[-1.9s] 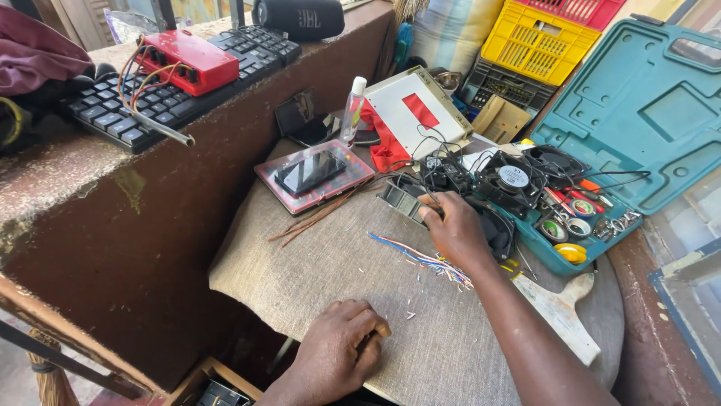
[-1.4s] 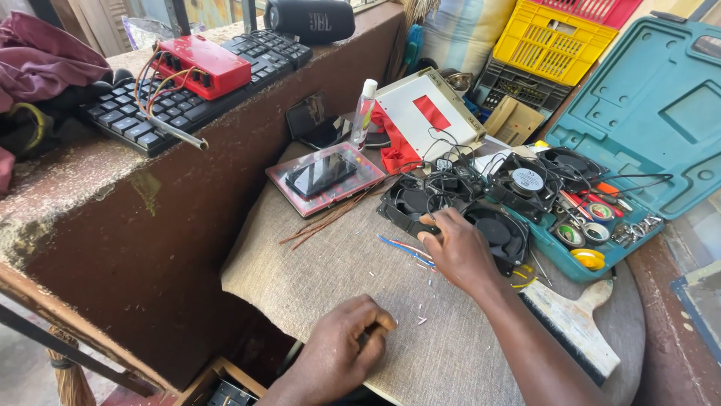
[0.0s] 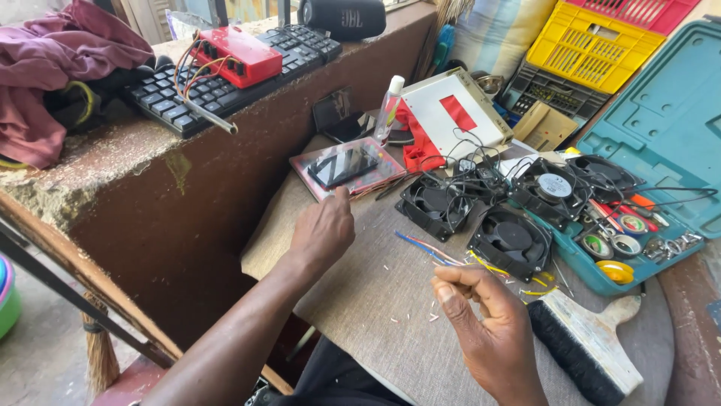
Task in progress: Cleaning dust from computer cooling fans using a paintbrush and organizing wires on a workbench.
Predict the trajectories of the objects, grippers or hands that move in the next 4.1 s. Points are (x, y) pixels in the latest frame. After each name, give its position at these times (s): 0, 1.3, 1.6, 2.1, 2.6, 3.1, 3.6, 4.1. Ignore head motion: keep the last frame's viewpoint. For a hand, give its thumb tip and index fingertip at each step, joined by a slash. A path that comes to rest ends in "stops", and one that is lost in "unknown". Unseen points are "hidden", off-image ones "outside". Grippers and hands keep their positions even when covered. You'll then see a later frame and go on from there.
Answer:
bundle of copper-brown wires: (363, 193) (380, 160) (369, 176) stops
left hand: (333, 213)/(340, 212) (365, 173)/(366, 177) (370, 185)/(369, 164) (340, 231)/(354, 222) (367, 273)/(374, 270) (397, 256)/(406, 252) (327, 284)/(321, 276) (406, 254)/(404, 253)
right hand: (443, 290)/(436, 279) (428, 358)/(420, 347) (429, 350)/(421, 338) (452, 264)/(446, 252) (626, 317)/(622, 306) (563, 274)/(562, 261) (510, 289)/(506, 278) (461, 301)/(461, 291)

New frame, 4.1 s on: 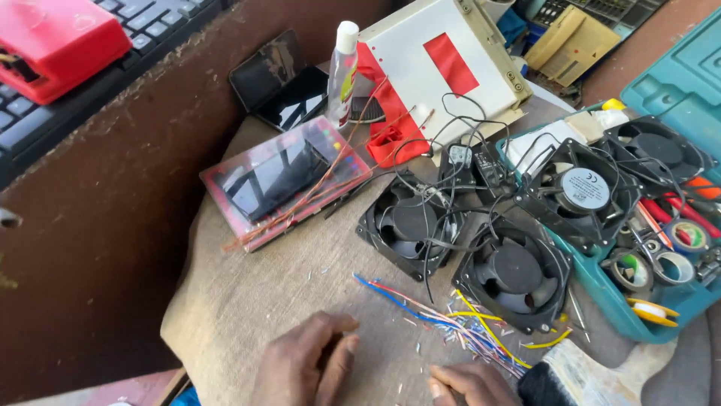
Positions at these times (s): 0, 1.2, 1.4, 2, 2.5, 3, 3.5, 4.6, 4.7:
black square cooling fan: (513, 273) (513, 273) (513, 273) (513, 273) (521, 284) (473, 317) (339, 399) (339, 321) (335, 370)
wide paintbrush with black bristles: (591, 378) (591, 378) (591, 378) (572, 400) outside outside (597, 405) outside (450, 385)
bunch of blue, red, white and yellow wires: (451, 321) (422, 366) (444, 374) outside stops
left hand: (355, 339)/(355, 328) (355, 358)/(358, 350) (352, 356)/(355, 349) (466, 361)/(460, 338) (494, 284)/(463, 287) (436, 279)/(433, 292) (274, 333)/(264, 344) (276, 325)/(290, 321) (279, 332)/(292, 326)
right hand: (436, 377)/(435, 365) (406, 384)/(450, 322) (456, 397)/(476, 345) (588, 404)/(658, 400) outside/(650, 404) outside/(664, 403) outside/(656, 388) outside/(370, 392) outside/(450, 385)

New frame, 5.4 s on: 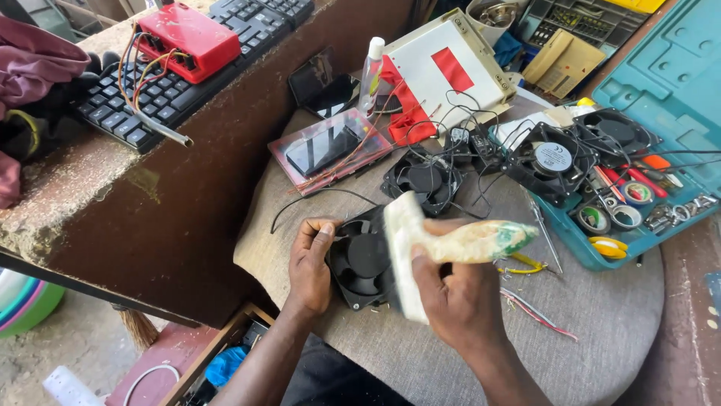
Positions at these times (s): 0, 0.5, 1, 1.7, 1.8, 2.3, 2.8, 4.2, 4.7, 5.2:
black square cooling fan: (365, 258) (353, 260) (341, 250) (346, 291) (336, 276) (308, 282) (293, 269) (529, 270) (670, 155) (644, 159)
wide paintbrush with black bristles: (422, 250) (416, 272) (522, 283) (489, 243) (465, 290) (633, 360) (577, 346) (512, 328) stops
left hand: (327, 227)/(336, 229) (328, 227)/(336, 231) (289, 221)/(303, 219) (315, 230)/(331, 241) (298, 220)/(317, 225) (262, 230)/(281, 230) (242, 236)/(265, 239) (511, 237)/(507, 186) (383, 280)/(386, 276) (453, 310)/(454, 300)
right hand: (419, 252)/(427, 231) (422, 263)/(420, 244) (560, 279)/(557, 262) (523, 239)/(526, 219) (490, 286)/(490, 261) (692, 362)/(675, 358) (638, 323)/(623, 307) (610, 284)/(566, 244) (706, 163)/(680, 169) (681, 156)/(656, 194)

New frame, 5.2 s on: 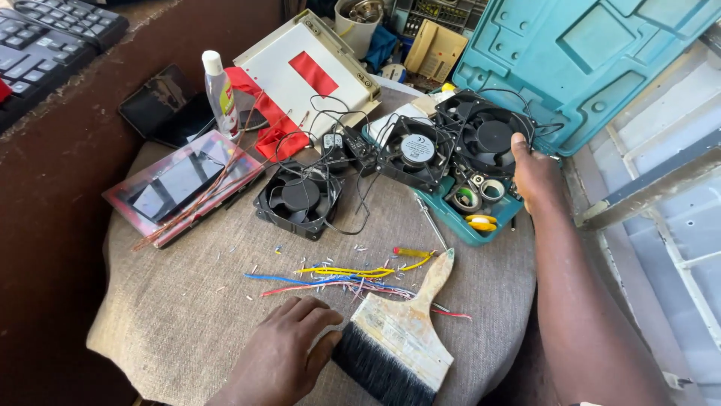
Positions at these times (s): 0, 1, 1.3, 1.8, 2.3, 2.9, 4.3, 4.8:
bunch of blue, red, white and yellow wires: (340, 280) (340, 280) (340, 280) (340, 280) (340, 280) (340, 280) (300, 278) (331, 276)
small yellow screwdriver with red cap: (413, 253) (443, 213) (473, 200) (468, 213) stops
long screwdriver with clear handle: (429, 219) (429, 219) (429, 219) (415, 206) (476, 211) (475, 194) (468, 206) (468, 206)
left hand: (341, 336)/(343, 324) (352, 353)/(350, 338) (347, 362)/(346, 344) (344, 366)/(342, 349) (342, 372)/(340, 357) (331, 366)/(332, 357) (288, 302)/(295, 291) (292, 301)/(300, 270)
right hand: (518, 133)/(511, 168) (444, 214)/(433, 194) (474, 196)/(478, 180) (430, 234)/(424, 214) (500, 244)/(500, 224) (501, 220)/(495, 196) (304, 272)/(306, 237) (452, 283)/(472, 278)

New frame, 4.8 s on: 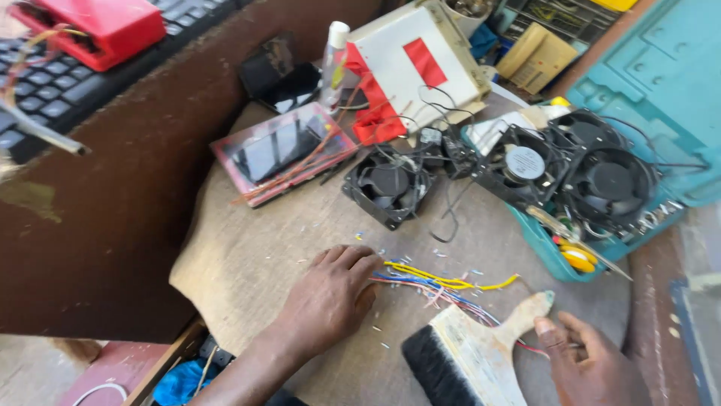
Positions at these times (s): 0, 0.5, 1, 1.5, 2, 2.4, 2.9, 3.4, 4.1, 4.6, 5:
wide paintbrush with black bristles: (473, 355) (476, 367) (640, 384) (540, 357) (498, 342) (539, 325) (512, 311) (489, 283) (396, 258) (356, 250) (387, 266)
bunch of blue, red, white and yellow wires: (422, 282) (447, 294) (441, 312) (438, 308) (394, 291) (380, 293) (380, 293) (380, 293) (380, 293) (366, 292) (378, 303)
left hand: (370, 294)/(384, 265) (444, 305)/(424, 289) (436, 290)/(452, 283) (428, 304)/(456, 300) (333, 282)/(334, 256) (327, 286)/(337, 264) (320, 286)/(331, 263) (316, 292)/(330, 266) (304, 305)/(332, 291) (254, 288)/(270, 268) (299, 299)/(302, 259)
right hand: (545, 322)/(562, 320) (482, 359)/(485, 335) (663, 382)/(663, 374) (565, 355)/(563, 338) (517, 339)/(511, 342) (556, 322)/(555, 328) (530, 306)/(536, 295) (488, 299)/(487, 283) (392, 260)/(388, 232) (361, 266)/(355, 246) (377, 278)/(369, 252)

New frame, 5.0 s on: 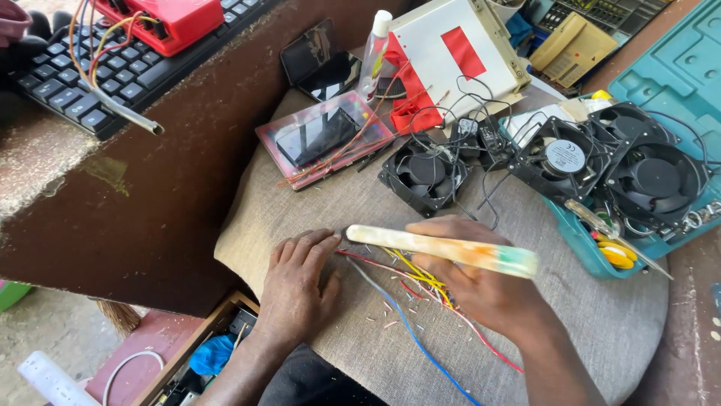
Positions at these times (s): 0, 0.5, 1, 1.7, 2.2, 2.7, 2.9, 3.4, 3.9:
wide paintbrush with black bristles: (428, 246) (583, 329) (562, 310) (567, 306) (498, 294) (424, 264) (430, 255) (379, 215) (363, 183)
bunch of blue, red, white and yellow wires: (411, 284) (418, 288) (423, 297) (435, 300) (422, 292) (394, 282) stops
left hand: (335, 277)/(338, 239) (402, 335)/(411, 327) (421, 304)/(432, 255) (440, 318)/(438, 282) (393, 300)/(399, 265) (307, 259)/(318, 228) (284, 256)/(284, 217) (262, 251)/(247, 211) (258, 249)/(248, 209)
right hand: (418, 257)/(410, 232) (613, 328)/(606, 313) (589, 311)/(591, 292) (587, 311)/(596, 283) (495, 303)/(489, 273) (459, 294)/(434, 254) (430, 256)/(424, 234) (391, 219)/(375, 201) (378, 193)/(366, 176)

